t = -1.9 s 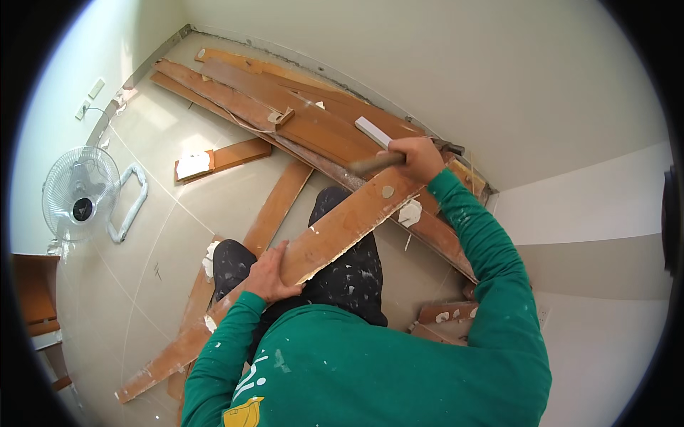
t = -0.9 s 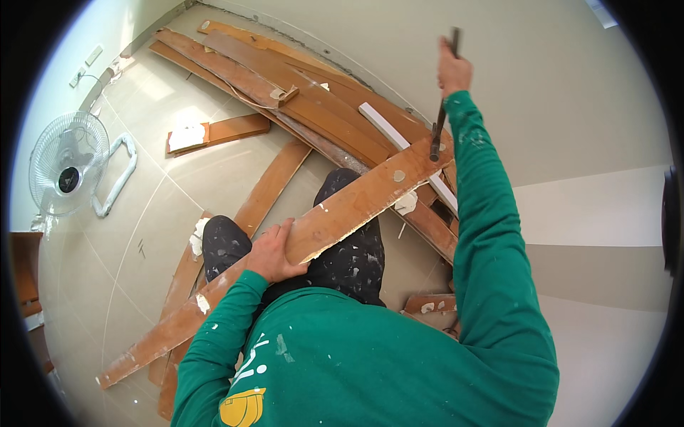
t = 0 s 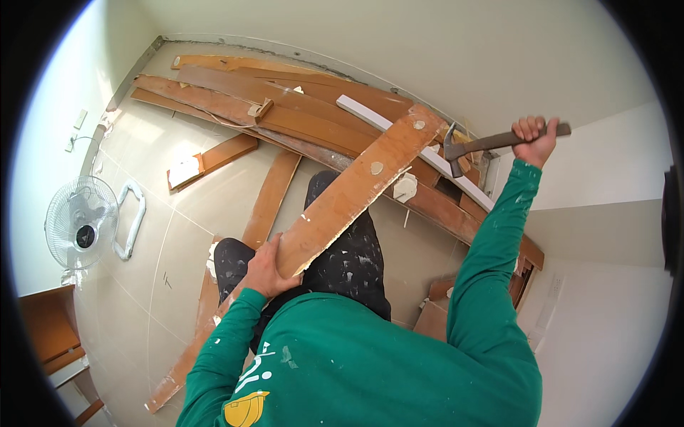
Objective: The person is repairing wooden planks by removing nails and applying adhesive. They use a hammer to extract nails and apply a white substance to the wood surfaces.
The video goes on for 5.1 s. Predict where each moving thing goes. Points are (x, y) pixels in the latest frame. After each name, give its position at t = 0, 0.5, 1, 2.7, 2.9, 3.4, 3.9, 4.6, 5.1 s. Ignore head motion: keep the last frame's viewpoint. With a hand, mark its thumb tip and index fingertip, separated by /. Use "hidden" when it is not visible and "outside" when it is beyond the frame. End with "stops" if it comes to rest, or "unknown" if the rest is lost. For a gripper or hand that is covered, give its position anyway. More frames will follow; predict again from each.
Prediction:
long brown wooden plank with white patches: (299, 246) (257, 283) (207, 342) (243, 310) (234, 313) (239, 296) (241, 291) (226, 304) (220, 306)
claw hammer: (494, 142) (394, 168) (260, 225) (334, 242) (353, 219) (423, 171) (419, 175) (339, 218) (142, 299)
left hand: (298, 277)/(279, 233) (291, 232)/(276, 204) (259, 247)/(259, 240) (194, 360)/(195, 353) (197, 348)/(198, 339) (214, 319)/(215, 309) (215, 316)/(220, 309) (188, 352)/(201, 346) (170, 333)/(181, 344)
right hand: (557, 118)/(541, 129) (469, 74)/(443, 123) (228, 136)/(252, 172) (312, 267)/(285, 237) (335, 244)/(306, 206) (412, 193)/(383, 157) (423, 202)/(392, 163) (304, 211)/(288, 176) (107, 286)/(116, 289)

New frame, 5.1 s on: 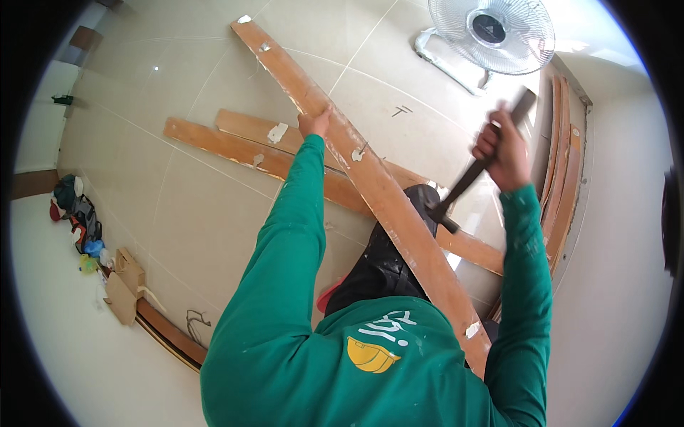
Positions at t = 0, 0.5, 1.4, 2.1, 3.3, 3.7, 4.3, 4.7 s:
long brown wooden plank with white patches: (376, 187) (371, 183) (356, 148) (377, 189) (387, 197) (387, 197) (395, 210) (397, 212)
claw hammer: (478, 165) (387, 109) (334, 191) (399, 117) (334, 195) (346, 202) (343, 200) (351, 200)
left hand: (332, 106)/(309, 113) (333, 109)/(312, 117) (336, 108)/(314, 117) (336, 110)/(314, 118) (346, 156)/(332, 156) (367, 187)/(357, 170) (369, 183)/(356, 169) (372, 180)/(356, 165)
right hand: (499, 108)/(495, 124) (367, 60)/(378, 78) (305, 201)/(297, 193) (390, 68)/(395, 79) (304, 223)/(298, 216) (340, 233)/(320, 210) (446, 267)/(455, 270) (446, 261)/(455, 268)

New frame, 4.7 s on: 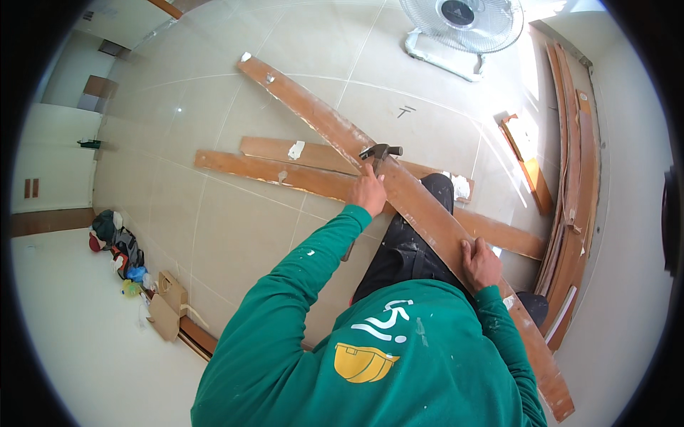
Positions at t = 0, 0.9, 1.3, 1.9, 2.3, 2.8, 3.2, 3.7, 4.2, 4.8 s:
claw hammer: (366, 197) (341, 147) (337, 140) (329, 138) (336, 146) (358, 161) (339, 147) (336, 137) (337, 136) (360, 158)
left hand: (382, 176)/(366, 165) (347, 143)/(333, 150) (343, 137)/(322, 147) (339, 131)/(321, 144) (337, 152)/(330, 145) (359, 171)/(353, 161) (343, 146)/(330, 147) (344, 130)/(322, 143) (347, 139)/(327, 141) (359, 170)/(355, 158)

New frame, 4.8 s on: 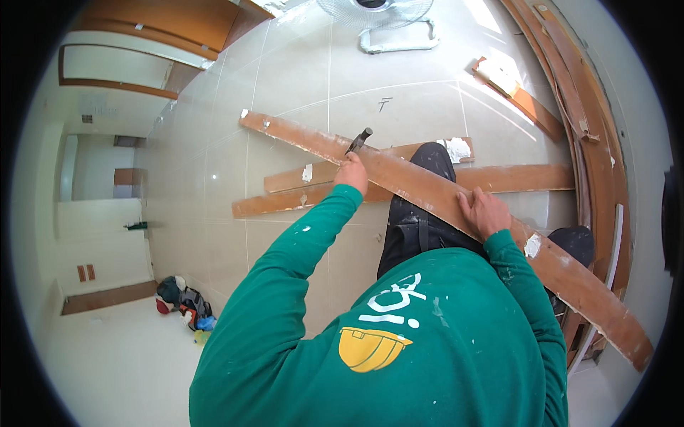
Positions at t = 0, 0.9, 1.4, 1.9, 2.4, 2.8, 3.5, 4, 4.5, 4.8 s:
long brown wooden plank with white patches: (422, 189) (424, 185) (422, 184) (423, 184) (424, 188) (407, 176) (416, 176) (423, 189) (405, 190) (405, 190)
claw hammer: (352, 158) (333, 156) (354, 167) (327, 158) (304, 163) (330, 171) (361, 211) (395, 150) (408, 148) (417, 149)
left hand: (354, 169)/(348, 160) (338, 164)/(334, 165) (356, 182)/(344, 168) (326, 162)/(315, 172) (299, 163)/(294, 186) (334, 180)/(330, 198) (373, 218)/(370, 225) (404, 170)/(404, 159) (402, 171)/(409, 162) (419, 168)/(414, 165)
right hand: (462, 194)/(479, 202) (460, 192)/(477, 200) (460, 193)/(478, 200) (460, 192)/(477, 200) (464, 195)/(481, 204) (463, 195)/(481, 200) (500, 244)/(521, 210) (497, 249)/(520, 216) (473, 149)/(475, 143) (433, 123)/(433, 120)

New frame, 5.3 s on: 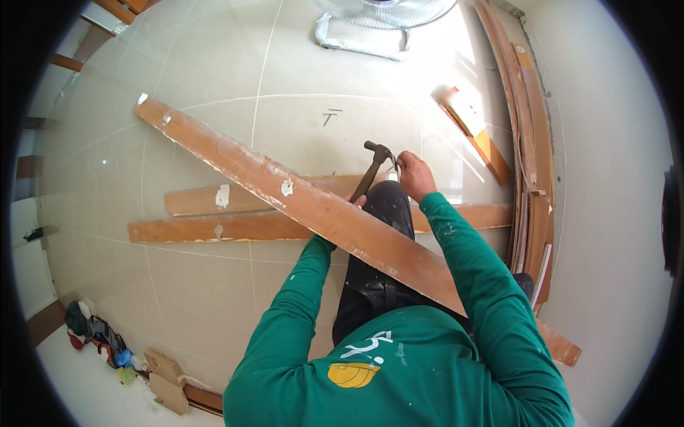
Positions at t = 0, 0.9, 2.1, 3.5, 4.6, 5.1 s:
long brown wooden plank with white patches: (337, 222) (337, 222) (342, 211) (366, 263) (430, 240) (404, 208)
claw hammer: (364, 184) (339, 157) (328, 144) stops
small metal nail: (393, 168) (407, 149) stops
left hand: (365, 201)/(364, 202) (332, 172)/(327, 166) (294, 185)/(298, 176) (188, 245)/(194, 241) (347, 245)/(339, 229) (310, 205)/(306, 197)
right hand: (400, 161)/(399, 162) (421, 202)/(424, 192) (529, 322)/(544, 300) (507, 262)/(497, 239) (537, 296)/(549, 276) (439, 387)/(454, 390)

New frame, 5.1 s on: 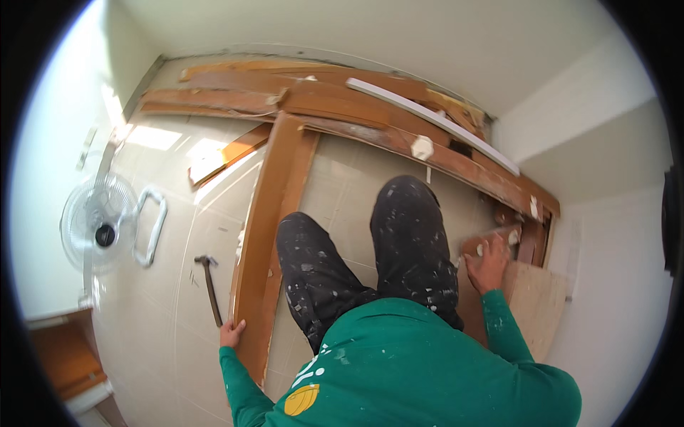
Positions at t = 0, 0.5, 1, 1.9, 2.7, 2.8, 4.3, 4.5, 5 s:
long brown wooden plank with white patches: (262, 251) (269, 267) (268, 280) (276, 260) stops
short brown board with end block: (333, 107) (333, 107) (333, 107) (333, 107) (312, 99) (310, 98) (215, 161) (218, 159) (230, 150)
left hand: (244, 322)/(243, 320) (256, 314)/(254, 321) (260, 310)/(251, 317) (275, 316)/(247, 307) unknown
right hand: (473, 255)/(485, 237) (506, 261)/(516, 249) (509, 259)/(516, 249) (462, 162)/(466, 146) (350, 114)/(354, 102) (349, 112)/(353, 103) (256, 157)/(239, 142) (257, 158)/(241, 143) (312, 121)/(301, 113)

